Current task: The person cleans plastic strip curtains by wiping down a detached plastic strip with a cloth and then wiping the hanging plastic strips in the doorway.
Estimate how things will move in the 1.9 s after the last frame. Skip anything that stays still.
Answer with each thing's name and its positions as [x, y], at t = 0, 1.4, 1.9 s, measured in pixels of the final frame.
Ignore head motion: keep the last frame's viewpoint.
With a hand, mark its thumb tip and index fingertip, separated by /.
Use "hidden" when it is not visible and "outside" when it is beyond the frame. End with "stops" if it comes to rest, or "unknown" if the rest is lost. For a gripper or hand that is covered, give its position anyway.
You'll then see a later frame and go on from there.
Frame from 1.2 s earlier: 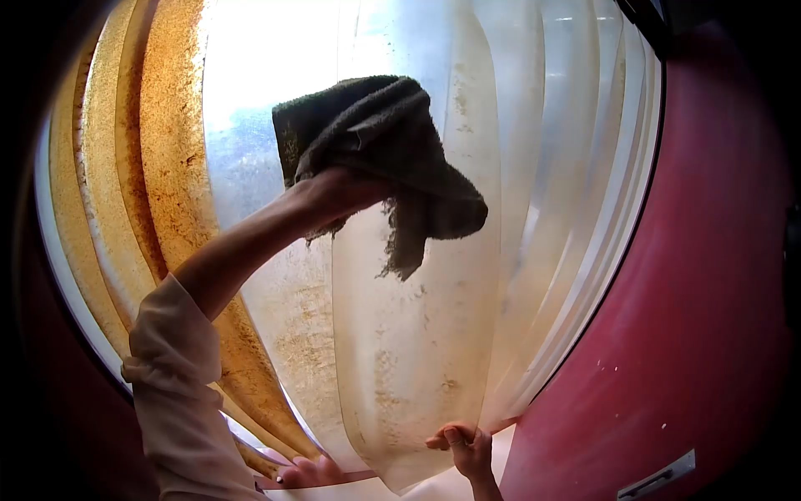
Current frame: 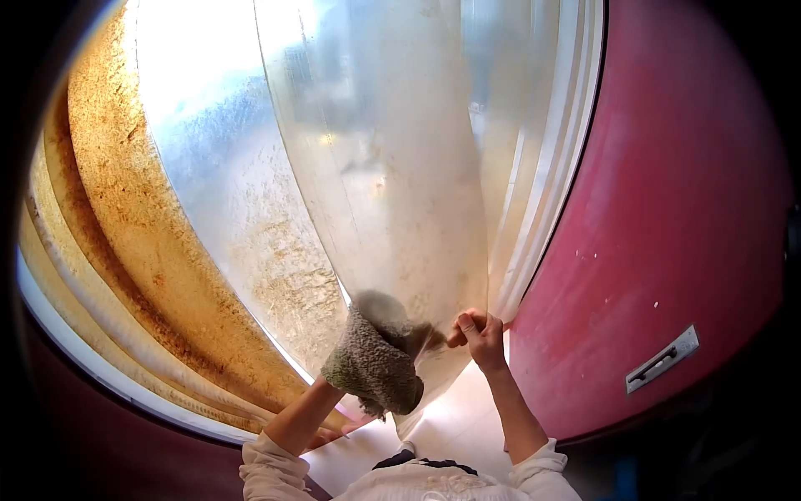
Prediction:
dark gray-green cleaning cloth: [376, 354] [448, 405] [434, 357]
translucent stained plastic curtain strip: [394, 200] [425, 300] [443, 345]
left hand: [392, 316]/[381, 289] [474, 419]/[480, 380] [459, 352]/[442, 344]
right hand: [461, 314]/[455, 328] [504, 377]/[502, 390] [465, 411]/[476, 421]

